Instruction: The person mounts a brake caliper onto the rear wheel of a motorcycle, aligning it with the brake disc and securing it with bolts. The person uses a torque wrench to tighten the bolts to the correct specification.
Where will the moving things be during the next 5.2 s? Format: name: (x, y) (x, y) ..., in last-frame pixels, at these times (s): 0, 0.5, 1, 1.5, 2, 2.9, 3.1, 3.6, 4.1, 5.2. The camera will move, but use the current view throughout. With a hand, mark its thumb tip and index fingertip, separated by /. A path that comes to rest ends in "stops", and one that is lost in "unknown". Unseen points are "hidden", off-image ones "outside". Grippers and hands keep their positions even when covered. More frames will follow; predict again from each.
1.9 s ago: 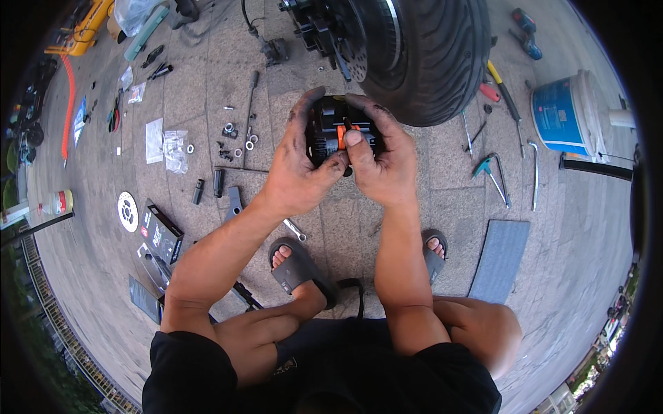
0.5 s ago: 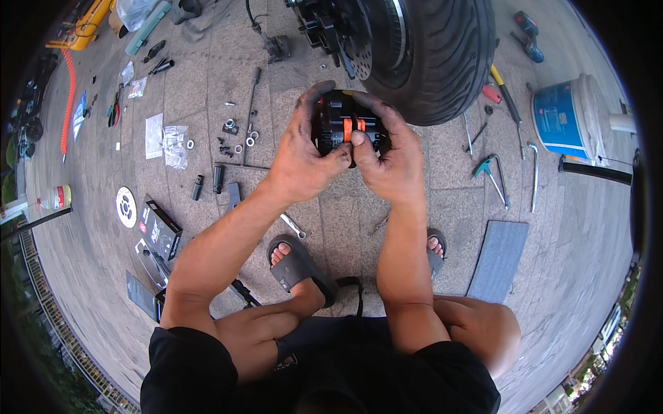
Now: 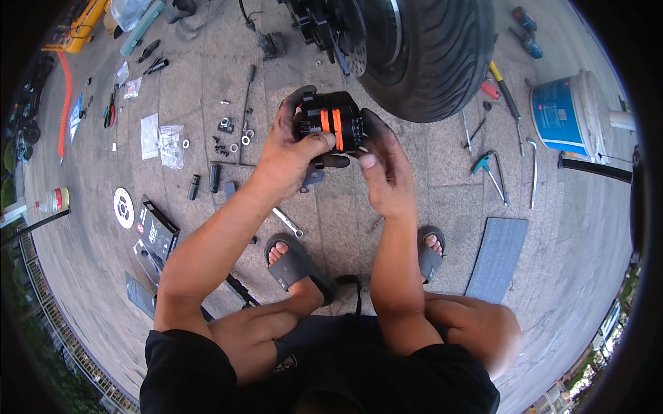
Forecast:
black brake caliper with orange pads: (329, 124) (316, 147) (342, 150) (358, 135) (340, 148) (388, 117) (386, 120) (382, 119) (375, 117) (367, 125)
left hand: (332, 136)/(315, 90) (312, 151)/(311, 127) (314, 151)/(348, 110) (293, 96)/(313, 96) (311, 104)/(344, 110) (341, 76)/(377, 92) (332, 67)/(346, 73) (345, 66)/(351, 67) (341, 69)/(343, 65) (336, 69)/(340, 68)
right hand: (359, 152)/(368, 113) (351, 154)/(352, 129) (358, 183)/(339, 131) (362, 173)/(367, 119) (382, 143)/(323, 149) (355, 128)/(411, 118) (356, 130)/(410, 123) (349, 124)/(405, 124) (339, 121)/(401, 122) (331, 128)/(393, 131)

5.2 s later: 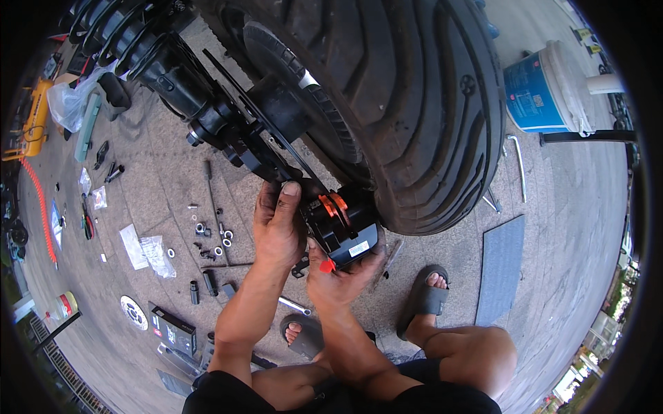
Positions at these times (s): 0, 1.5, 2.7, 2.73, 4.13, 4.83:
black brake caliper with orange pads: (343, 227) (336, 221) (344, 200) (344, 199) (342, 196) (346, 199)
left hand: (291, 183)/(295, 175) (292, 183)/(294, 176) (309, 162)/(324, 158) (308, 161)/(323, 157) (310, 157)/(328, 147) (316, 145)/(309, 138)
right hand: (306, 240)/(371, 225) (309, 239)/(362, 219) (337, 219)/(390, 182) (337, 219)/(389, 179) (366, 215)/(336, 181) (370, 217)/(338, 189)

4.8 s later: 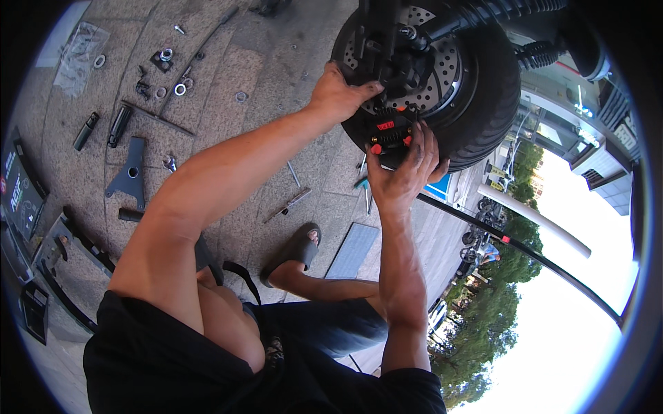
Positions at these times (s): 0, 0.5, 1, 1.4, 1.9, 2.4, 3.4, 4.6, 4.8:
left hand: (381, 89)/(359, 77) (386, 100)/(360, 78) (387, 97)/(356, 78) (394, 101)/(352, 79) (391, 101)/(353, 75) (388, 107)/(354, 79) (382, 103)/(358, 66) (378, 114)/(353, 77) (375, 120)/(355, 71)
right hand: (377, 149)/(415, 124) (376, 149)/(403, 137) (375, 149)/(401, 133) (379, 149)/(405, 136) (378, 152)/(403, 140) (384, 158)/(407, 149) (373, 160)/(394, 151) (379, 158)/(404, 147) (384, 158)/(408, 148)

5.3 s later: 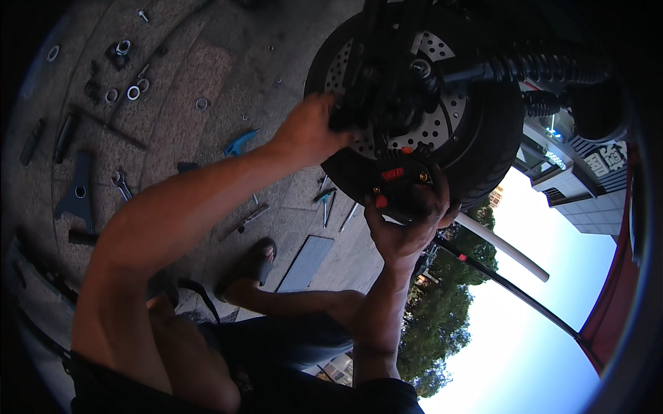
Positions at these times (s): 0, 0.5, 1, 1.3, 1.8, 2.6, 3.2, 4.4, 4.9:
black brake caliper with orange pads: (398, 179) (396, 179) (399, 179) (410, 178) (429, 171) (416, 179) (415, 180) (403, 179) (340, 209)
left hand: (352, 139)/(339, 108) (343, 122)/(334, 104) (338, 114)/(329, 96) (337, 111)/(330, 92) (357, 131)/(345, 114) (353, 124)/(339, 111) (353, 124)/(340, 110) (352, 121)/(338, 103) (361, 128)/(340, 106)
right hand: (379, 198)/(418, 186) (375, 192)/(421, 183) (376, 194)/(416, 188) (387, 192)/(450, 180) (406, 193)/(457, 170) (396, 190)/(448, 176) (389, 191)/(445, 179) (378, 185)/(437, 181) (323, 227)/(353, 209)

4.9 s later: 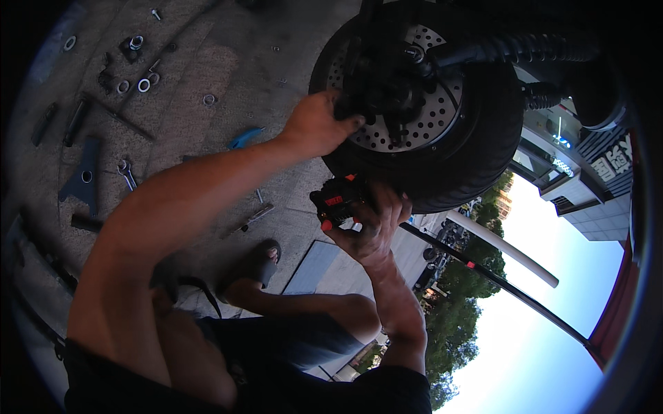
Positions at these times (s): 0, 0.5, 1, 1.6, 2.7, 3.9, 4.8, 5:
black brake caliper with orange pads: (342, 202) (379, 183) (379, 181) (379, 179) (381, 169) (383, 163) (378, 157) (370, 150)
left hand: (363, 122)/(342, 102) (367, 123)/(345, 103) (367, 130)/(354, 116) (368, 136)/(360, 124) (361, 117)/(357, 124) (361, 127)/(359, 127) (410, 118)/(386, 117) (423, 122)/(392, 122)
right hand: (325, 221)/(354, 200) (361, 194)/(388, 201) (363, 199)/(395, 194) (359, 194)/(400, 187) (361, 175)/(421, 173) (364, 175)/(414, 168) (354, 168)/(402, 154) (350, 165)/(393, 149)

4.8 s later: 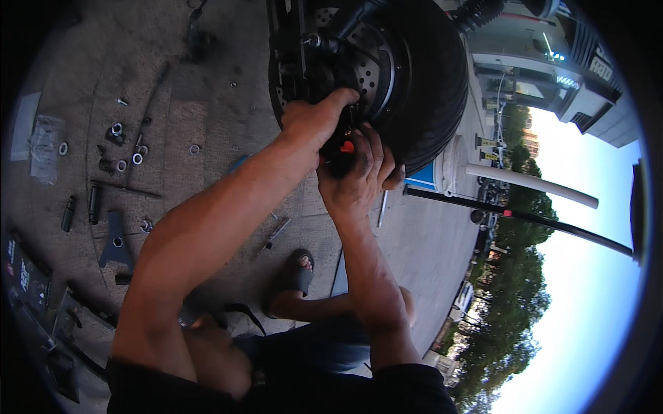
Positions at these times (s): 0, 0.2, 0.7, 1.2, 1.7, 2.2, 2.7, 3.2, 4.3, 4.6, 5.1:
black brake caliper with orange pads: (342, 143) (329, 140) (317, 132) (323, 125) (309, 126) (299, 129) (295, 134) (292, 133) (295, 130) (295, 135) (305, 135)
left hand: (352, 95)/(339, 104) (359, 94)/(342, 106) (360, 96)/(330, 109) (344, 94)/(324, 99) (335, 89)/(315, 99) (323, 95)/(302, 96) (316, 102)/(300, 104) (317, 102)/(304, 105) (321, 100)/(300, 101) (316, 104)/(302, 105) (315, 103)/(306, 104)
right hand: (328, 161)/(356, 132) (323, 160)/(347, 131) (330, 150)/(345, 123) (294, 210)/(301, 180) (313, 138)/(293, 128) (302, 143)/(287, 129) (294, 146)/(280, 132) (287, 147)/(277, 133) (293, 142)/(282, 128) (300, 143)/(287, 128) (317, 143)/(302, 131)

